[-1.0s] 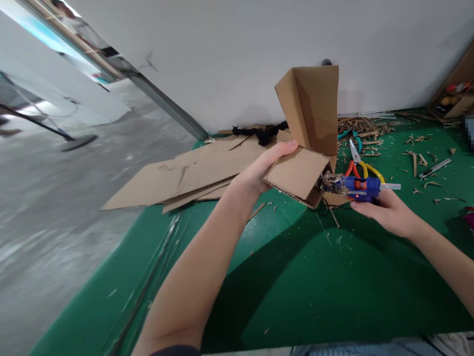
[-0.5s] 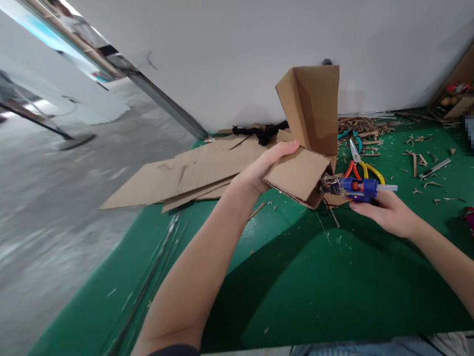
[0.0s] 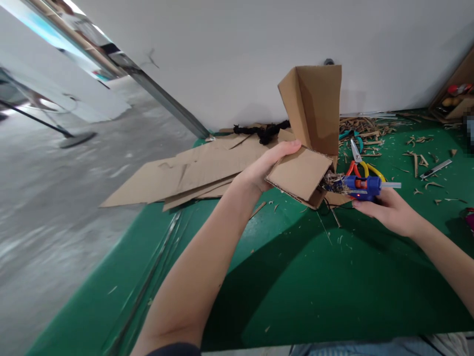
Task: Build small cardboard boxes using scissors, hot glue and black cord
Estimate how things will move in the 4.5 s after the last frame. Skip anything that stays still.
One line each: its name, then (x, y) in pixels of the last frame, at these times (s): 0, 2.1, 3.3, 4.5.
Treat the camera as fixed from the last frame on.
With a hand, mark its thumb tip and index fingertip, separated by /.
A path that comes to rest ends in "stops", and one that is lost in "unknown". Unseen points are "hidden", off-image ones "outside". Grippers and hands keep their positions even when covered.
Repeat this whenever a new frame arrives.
blue hot glue gun: (360, 186) (357, 191) stops
right hand: (351, 203)/(348, 206) (351, 207)/(341, 199) (346, 206)/(340, 201) (347, 208)/(342, 208)

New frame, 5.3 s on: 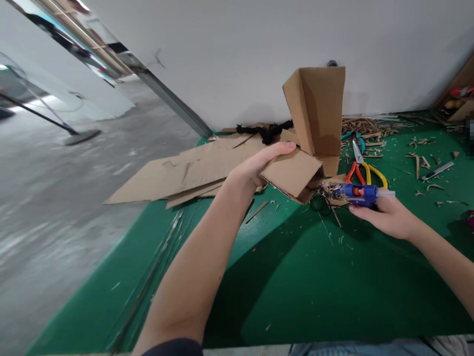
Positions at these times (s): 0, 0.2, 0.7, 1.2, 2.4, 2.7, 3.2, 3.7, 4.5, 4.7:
left hand: (293, 144)/(301, 154) (295, 144)/(299, 158) (297, 147)/(302, 160) (306, 149)/(308, 162) (300, 146)/(302, 159) unknown
right hand: (349, 209)/(342, 204) (349, 209)/(343, 207) (349, 209)/(345, 211) (348, 208)/(344, 208) (350, 210)/(350, 212) (348, 210)/(342, 205) stops

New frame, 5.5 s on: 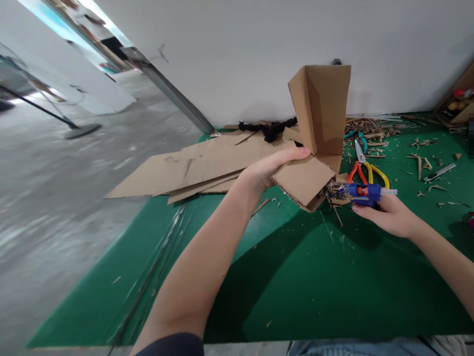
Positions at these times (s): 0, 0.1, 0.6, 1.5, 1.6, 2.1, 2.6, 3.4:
right hand: (352, 208)/(342, 203) (352, 208)/(343, 204) (350, 207)/(347, 209) (350, 208)/(347, 207) (351, 208)/(347, 208) (350, 208)/(345, 207) (351, 208)/(346, 206) (349, 209)/(350, 212)

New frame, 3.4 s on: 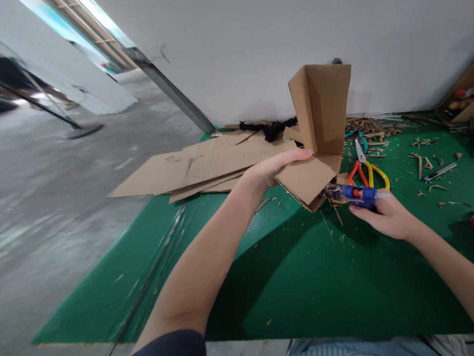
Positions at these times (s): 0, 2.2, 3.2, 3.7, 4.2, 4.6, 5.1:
small cardboard box with black cord loop: (307, 181) (305, 166) (336, 199) (333, 201) (331, 198) stops
blue hot glue gun: (357, 195) (386, 209) (406, 180) (393, 187) (382, 193) stops
left hand: (314, 152)/(316, 164) (296, 130)/(316, 148) (321, 213)/(322, 182) (330, 220)/(327, 177) (325, 216)/(326, 178) (325, 216)/(327, 182) (324, 215)/(328, 190)
right hand: (350, 208)/(350, 212) (369, 214)/(368, 195) (384, 190)/(394, 198) unknown

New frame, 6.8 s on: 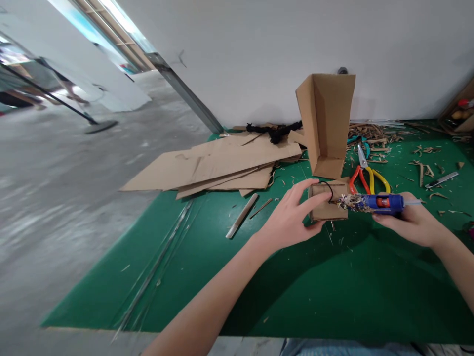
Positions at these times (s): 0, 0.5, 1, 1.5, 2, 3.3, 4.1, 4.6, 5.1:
small cardboard box with black cord loop: (329, 202) (329, 201) (329, 202) (329, 201) (329, 203) (330, 203) (329, 202) (326, 196) (307, 186)
blue hot glue gun: (379, 202) (380, 203) (380, 205) (380, 202) (380, 203) (380, 204) (381, 203) (392, 182) (400, 167)
left hand: (317, 218)/(330, 197) (317, 218)/(330, 197) (317, 217)/(330, 196) (317, 217)/(331, 196) (318, 219)/(328, 194) (317, 218)/(329, 194) (319, 219)/(328, 192) (323, 213)/(316, 180) (306, 202)/(294, 168)

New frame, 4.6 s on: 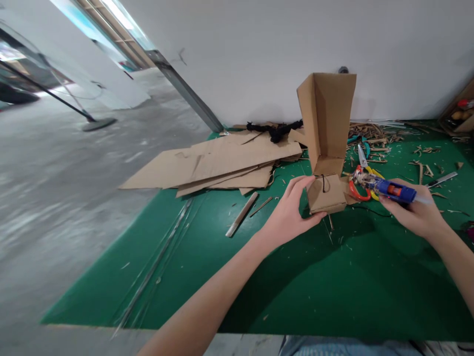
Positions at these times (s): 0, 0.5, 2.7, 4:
small cardboard box with black cord loop: (327, 195) (307, 185) (299, 180) (307, 195)
blue hot glue gun: (392, 181) (400, 167) stops
left hand: (323, 212)/(316, 179) (307, 201)/(294, 167) (293, 186)/(278, 159) (259, 174)/(256, 172)

